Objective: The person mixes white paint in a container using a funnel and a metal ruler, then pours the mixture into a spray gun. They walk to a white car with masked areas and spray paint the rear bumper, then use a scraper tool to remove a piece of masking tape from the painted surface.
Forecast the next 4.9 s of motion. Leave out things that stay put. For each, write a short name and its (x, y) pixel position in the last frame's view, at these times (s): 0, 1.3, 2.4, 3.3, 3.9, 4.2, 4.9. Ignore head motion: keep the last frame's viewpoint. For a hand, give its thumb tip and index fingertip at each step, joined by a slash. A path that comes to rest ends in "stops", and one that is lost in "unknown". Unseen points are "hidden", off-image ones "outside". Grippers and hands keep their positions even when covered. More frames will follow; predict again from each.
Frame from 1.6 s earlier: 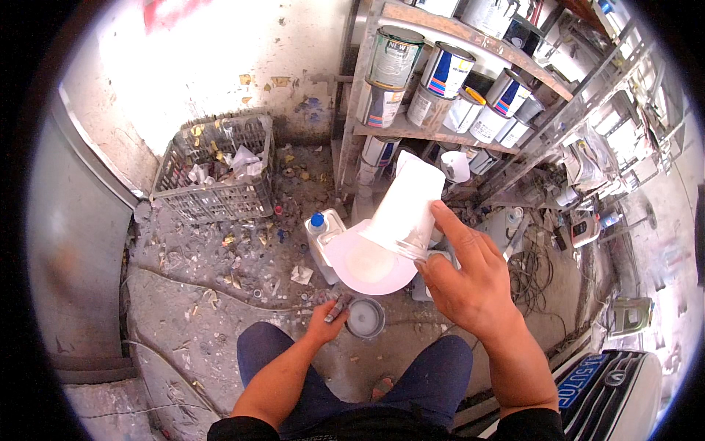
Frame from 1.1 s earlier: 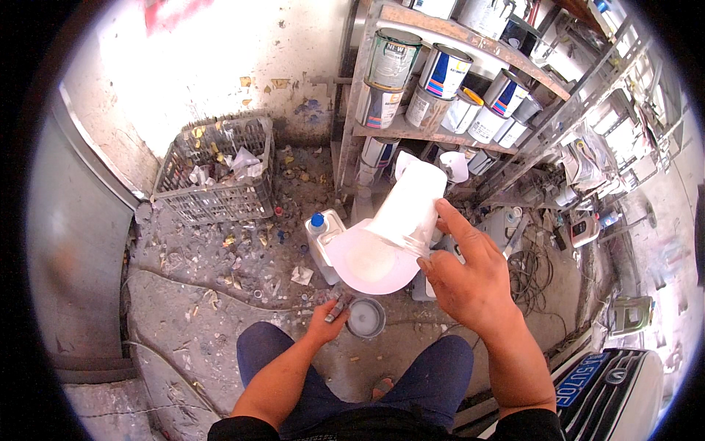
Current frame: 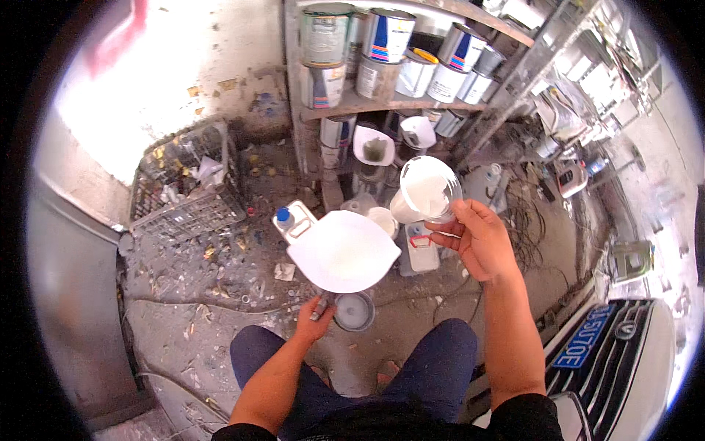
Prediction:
white plastic mixing cup: (424, 191) (432, 254) stops
white paper funnel strainer: (344, 252) (324, 263) (334, 250) (370, 227) (397, 207) (381, 223) (381, 223)
spray gun with metal cup: (322, 306) (311, 315) (318, 307) (334, 261) (332, 262) (326, 269) (288, 297)
round metal cup lid: (354, 311) (348, 314) (350, 309) (349, 307) (347, 306) (347, 312) (334, 322)
left hand: (333, 308)/(328, 303) (326, 308)/(324, 303) (329, 306)/(326, 303) (330, 305)/(327, 301) (328, 305)/(324, 304) (326, 308)/(324, 306) (293, 333)/(292, 320)
right hand: (460, 203)/(449, 213) (428, 266)/(423, 276) (365, 295)/(363, 274) (396, 266)/(398, 256) (410, 239)/(414, 229) (394, 282)/(400, 270) (342, 287)/(309, 303)

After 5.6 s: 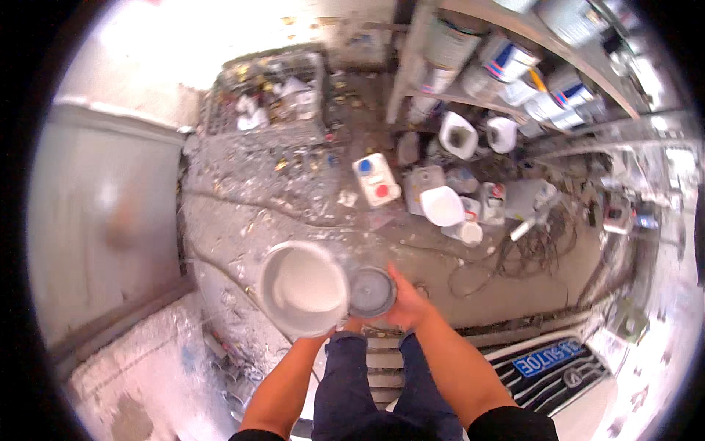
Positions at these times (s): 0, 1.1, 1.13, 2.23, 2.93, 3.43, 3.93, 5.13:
spray gun with metal cup: (304, 290) (347, 290) (348, 290) (401, 279) (388, 329) (385, 326) (381, 330) (370, 324)
round metal cup lid: (370, 291) (401, 292) (401, 292) (417, 318) (383, 367) (388, 368) (384, 371) (372, 368)
long metal ruler: (535, 217) (529, 220) (529, 219) (632, 307) hidden hidden hidden hidden
left hand: (332, 301)/(327, 289) (386, 291)/(378, 288) (386, 291)/(378, 288) (392, 317)/(387, 312) (363, 363)/(355, 360) (365, 364)/(356, 360) (362, 368)/(356, 360) (350, 364)/(343, 357)
right hand: (393, 263)/(355, 276) (544, 204)/(547, 210) (544, 204)/(548, 210) (678, 303)/(678, 283) unknown

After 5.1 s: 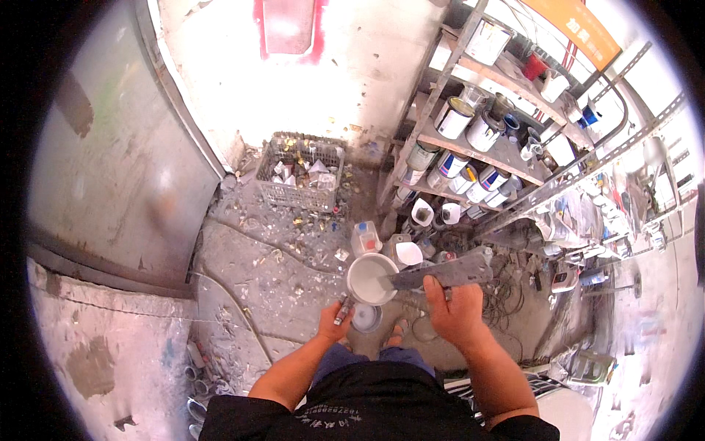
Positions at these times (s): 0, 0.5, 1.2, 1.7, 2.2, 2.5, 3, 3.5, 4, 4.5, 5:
spray gun with metal cup: (369, 282) (371, 282) (370, 285) (367, 280) (365, 278) (366, 277) (365, 277) (367, 276) (368, 275) (376, 279) (403, 297)
round metal cup lid: (366, 316) (368, 316) (366, 319) (366, 316) (363, 313) (364, 313) (365, 313) (367, 312) (368, 312) (377, 313) (410, 321)
long metal ruler: (436, 275) (429, 280) (451, 277) (455, 272) (464, 269) (467, 265) (471, 260) (478, 257) (482, 251) (498, 251) (508, 260)
left hand: (353, 311)/(348, 309) (355, 310)/(350, 308) (353, 313)/(348, 312) (352, 311)/(348, 307) (350, 309)/(347, 304) (350, 308)/(347, 304) (350, 307)/(346, 305) (354, 307)/(349, 304) (355, 307)/(351, 304) (365, 308)/(360, 307) (397, 314)/(396, 310)
right hand: (428, 281)/(430, 274) (423, 284)/(426, 278) (440, 284)/(442, 279) (469, 273)/(472, 266) (514, 269)/(517, 254) (516, 267)/(520, 250) (519, 261)/(520, 250) (522, 260)/(524, 246) (524, 257)/(527, 243) (533, 256)/(532, 249) (533, 270)/(530, 270)

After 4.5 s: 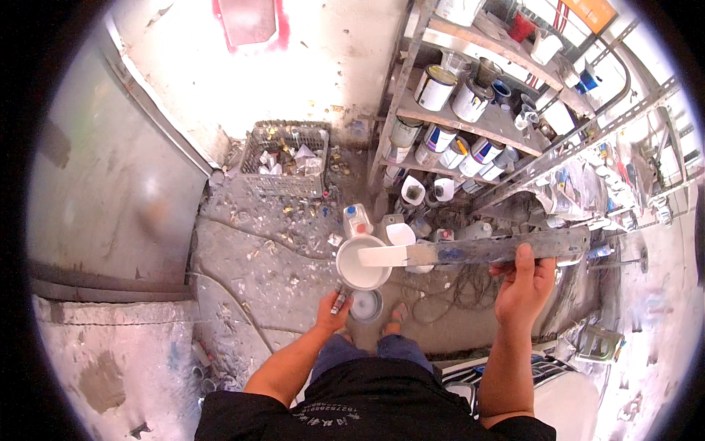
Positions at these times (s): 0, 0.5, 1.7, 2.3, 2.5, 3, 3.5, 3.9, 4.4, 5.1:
spray gun with metal cup: (361, 268) (393, 284) (331, 286) (348, 274) (347, 275) (326, 286) (315, 300) (252, 309) (199, 319) (181, 352)
round metal cup lid: (365, 304) (402, 309) (376, 305) (386, 293) (387, 292) (378, 302) (353, 327) (299, 346) (198, 277) (117, 386)
long metal ruler: (474, 250) (502, 245) (482, 249) (479, 251) (479, 252) (479, 252) (479, 252) (479, 252) hidden hidden
left hand: (351, 300)/(347, 299) (388, 302)/(387, 298) (365, 299)/(361, 299) (376, 287)/(373, 287) (376, 286)/(373, 287) (361, 298)/(358, 300) (332, 331)/(326, 323) (277, 351)/(276, 345) (227, 351)/(232, 354) (207, 365)/(214, 368)
right hand: (527, 246)/(526, 237) (532, 252)/(529, 252) (494, 245)/(492, 249) (490, 250)/(486, 255) (490, 265)/(486, 270) (452, 320)/(454, 326) (377, 303)/(369, 310) (293, 313)/(276, 349) (189, 260)/(191, 267) (138, 395)/(103, 384)

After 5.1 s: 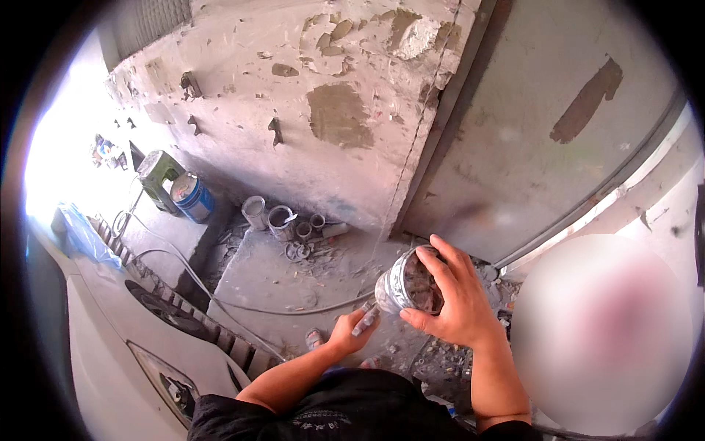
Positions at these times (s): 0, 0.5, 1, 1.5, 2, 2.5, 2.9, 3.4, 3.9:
spray gun with metal cup: (390, 291) (393, 279) (395, 274) (392, 273) (377, 263) (363, 261) (355, 264) (335, 253) (312, 235)
round metal cup lid: (423, 281) (401, 253) (399, 249) (400, 247) (378, 237) (350, 235) (334, 235) (304, 214) (341, 215)
left hand: (377, 322)/(369, 322) (368, 308)/(363, 306) (367, 298)/(360, 296) (364, 302)/(357, 299) (351, 297)/(344, 296) (347, 292)/(342, 291) (342, 292)/(340, 286) (321, 276)/(315, 276) (304, 260)/(301, 263)
right hand: (410, 311)/(425, 251) (395, 290)/(383, 236) (387, 276)/(385, 225) (376, 265)/(407, 220) (351, 258)/(383, 208) (339, 263)/(346, 204) (328, 263)/(324, 204) (296, 238)/(303, 183) (278, 211)/(281, 157)

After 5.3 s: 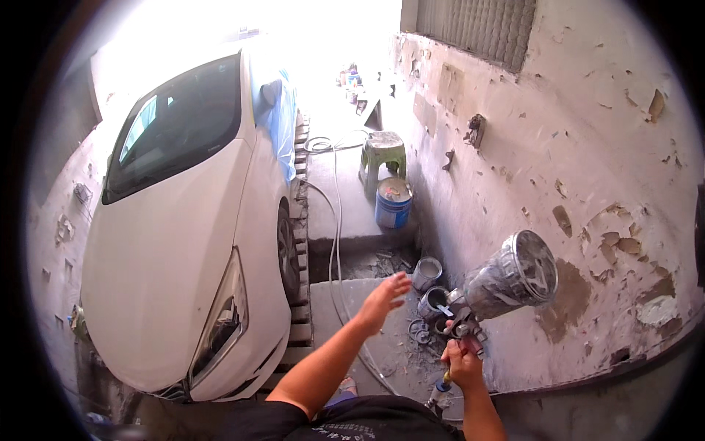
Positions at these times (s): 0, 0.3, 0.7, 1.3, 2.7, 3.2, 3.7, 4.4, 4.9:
spray gun with metal cup: (487, 293) (446, 316) (432, 327) (469, 291) (443, 245) (432, 109) (429, 42) (404, 60) (402, 52)
round metal cup lid: (534, 266) (479, 290) (464, 303) (494, 258) (468, 212) (464, 71) (430, 26) hidden hidden
grey air hose: (350, 320) (375, 329) (374, 337) (372, 340) (332, 323) (351, 287) (360, 253) (337, 186) (340, 149)
left hand: (396, 278)/(406, 275) (375, 262)/(390, 266) (367, 267)/(387, 279) (381, 340)/(386, 349) (359, 357)/(362, 356) (373, 311)/(367, 307) (320, 263)/(315, 264) (317, 191)/(313, 203) (323, 151)/(318, 161)
right hand: (451, 344)/(449, 330) (423, 372)/(420, 362) (417, 377)/(415, 365) (438, 337)/(440, 328) (412, 286)/(415, 283) (404, 152)/(404, 149) (422, 62)/(427, 59) (394, 77)/(399, 79) (396, 63)/(394, 66)

